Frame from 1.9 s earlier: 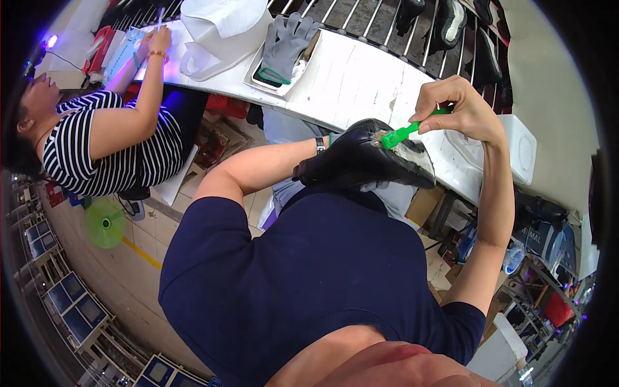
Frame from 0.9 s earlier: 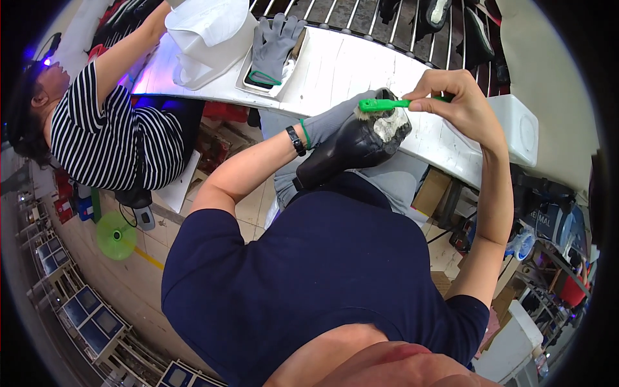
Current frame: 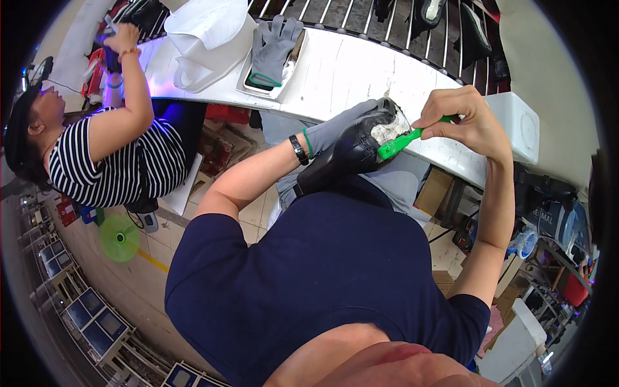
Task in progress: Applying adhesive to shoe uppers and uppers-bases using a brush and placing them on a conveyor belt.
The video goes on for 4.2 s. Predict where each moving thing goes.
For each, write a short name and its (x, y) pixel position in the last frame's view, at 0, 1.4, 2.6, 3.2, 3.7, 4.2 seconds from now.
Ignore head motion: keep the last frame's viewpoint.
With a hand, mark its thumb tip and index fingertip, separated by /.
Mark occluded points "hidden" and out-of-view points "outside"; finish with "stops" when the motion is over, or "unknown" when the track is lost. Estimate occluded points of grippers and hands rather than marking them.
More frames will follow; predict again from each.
green adhesive brush: (412, 135) (465, 129) (461, 127) stops
black ankle boot upper: (358, 145) (353, 85) outside outside stops
black ankle boot upper: (428, 15) (428, 15) (428, 15) (428, 15) (414, 5) (424, 42)
left hand: (382, 133)/(394, 117) (320, 51)/(348, 53) (338, 97)/(338, 95) (342, 98)/(342, 95) (343, 101)/(342, 96) (386, 89)/(382, 67)
right hand: (424, 142)/(421, 129) (461, 141)/(464, 143) outside (410, 11)/(438, 13) (415, 4)/(433, 10) (474, 51)/(473, 24)

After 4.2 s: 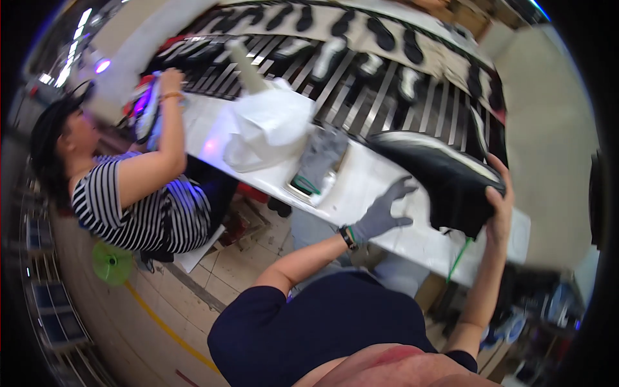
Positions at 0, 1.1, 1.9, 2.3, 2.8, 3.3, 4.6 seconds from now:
green adhesive brush: (460, 255) (468, 234) (429, 240) (417, 246) (434, 203) (435, 207) (430, 228)
black ankle boot upper: (447, 176) (358, 219) (391, 235) (397, 238) stops
left hand: (408, 214)/(408, 192) (370, 237)/(366, 211) (398, 233)/(394, 203) (401, 243)/(392, 217) (400, 243)/(395, 225) (400, 244)/(395, 225) (407, 234)/(406, 212)
right hand: (485, 186)/(489, 156) (470, 245)/(473, 245) (436, 247)/(436, 240) (420, 252)/(423, 247) (437, 213)/(438, 217) (438, 217)/(438, 220) (433, 244)/(434, 246)

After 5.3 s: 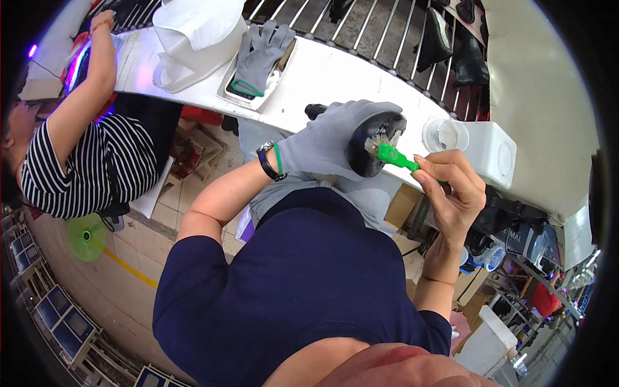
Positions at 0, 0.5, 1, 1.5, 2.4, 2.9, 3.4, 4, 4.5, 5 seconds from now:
green adhesive brush: (408, 164) (434, 77) (437, 70) (454, 153) (453, 149) (438, 131) (449, 59) (435, 121) (409, 186) (413, 179)
black ankle boot upper: (374, 140) (385, 103) (381, 97) (359, 109) (369, 127) (377, 131) (381, 126) (374, 141) (367, 135) (363, 135)
left hand: (374, 170)/(392, 109) (359, 126)/(389, 107) (353, 106)/(389, 87) (352, 84)/(360, 87) (362, 82)/(378, 98) (378, 94)/(380, 94) (394, 123)/(383, 92) (385, 115)/(383, 106) (372, 97)/(372, 98) (373, 83)/(375, 94)
right hand: (413, 170)/(420, 161) (443, 89)/(449, 85) (440, 83)/(445, 79) (453, 164)/(455, 167) (452, 160)/(453, 151) (434, 140)/(438, 134) (448, 73)/(447, 68) (440, 127)/(442, 123) (418, 182)/(421, 178) (421, 182)/(427, 178)

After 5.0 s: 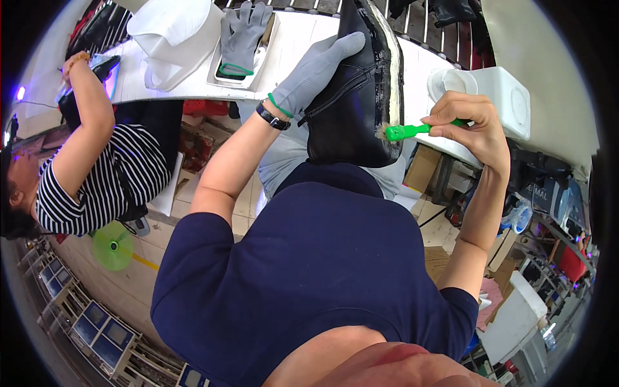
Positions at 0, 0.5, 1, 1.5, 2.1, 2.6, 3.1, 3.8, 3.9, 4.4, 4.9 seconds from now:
green adhesive brush: (419, 129) (416, 124) (404, 92) (407, 104) (420, 103) (435, 11) (445, 109) (442, 120) stops
black ankle boot upper: (360, 92) (367, 120) (358, 129) (360, 128) (363, 79) (366, 83) (329, 74) outside outside outside outside
left hand: (357, 36)/(365, 49) (377, 72)/(390, 88) (379, 137)/(393, 131) (377, 131)/(393, 116) (355, 32)/(375, 43) (379, 74)/(368, 46) (308, 39)/(326, 38) (334, 44)/(318, 6) (355, 96)/(334, 27) (449, 213)/(509, 146) (519, 181)/(511, 167)
right hand: (430, 133)/(436, 127) (426, 127)/(425, 117) (412, 97)/(410, 87) (419, 109)/(417, 95) (434, 109)/(437, 100) (451, 28)/(453, 25) (442, 127)/(444, 130) (351, 9)/(360, 2) outside outside outside

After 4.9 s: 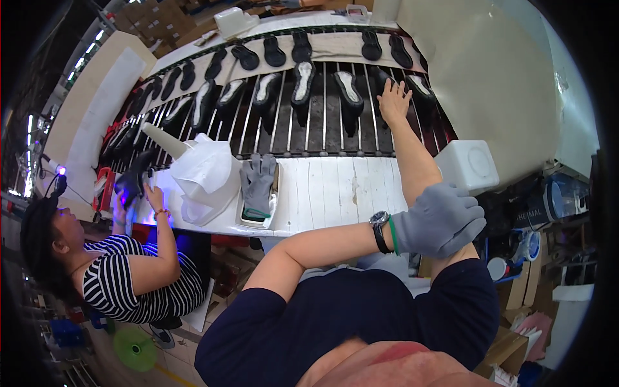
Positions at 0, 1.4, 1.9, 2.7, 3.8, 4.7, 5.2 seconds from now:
black ankle boot upper: (383, 83) (320, 182) hidden hidden (326, 221) (314, 224) (304, 224)
beige cone with white mask: (198, 164) (198, 164) (198, 164) (198, 164) (198, 164) (342, 111) (496, 173)
left hand: (472, 232)/(464, 226) (339, 199)/(330, 182) unknown
right hand: (380, 97)/(390, 80) (508, 307)/(535, 301) unknown

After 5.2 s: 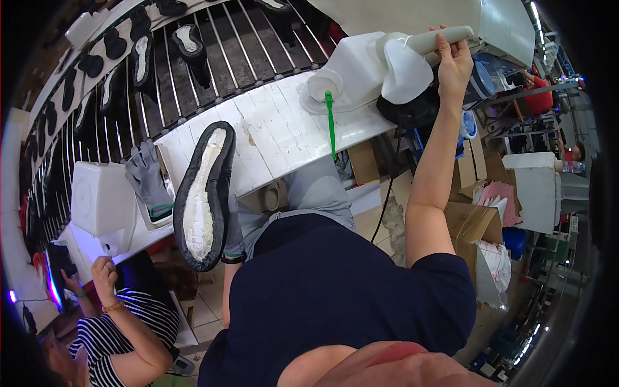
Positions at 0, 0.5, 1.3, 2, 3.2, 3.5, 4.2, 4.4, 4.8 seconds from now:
green adhesive brush: (331, 124) (331, 124) (331, 124) (335, 99) (269, 187) (265, 155) (265, 135) (263, 115) (267, 174)
black ankle boot upper: (211, 194) (205, 195) (212, 192) (228, 192) (262, 181) (257, 183) stops
beige cone with white mask: (408, 60) (396, 57) stops
right hand: (440, 34)/(441, 26) (414, 20)/(411, 12) (347, 111)/(349, 110) (346, 106)/(352, 103) (279, 190)/(275, 181) (280, 157)/(280, 153) (282, 133)/(284, 134) (276, 116)/(282, 116) (280, 173)/(281, 169)

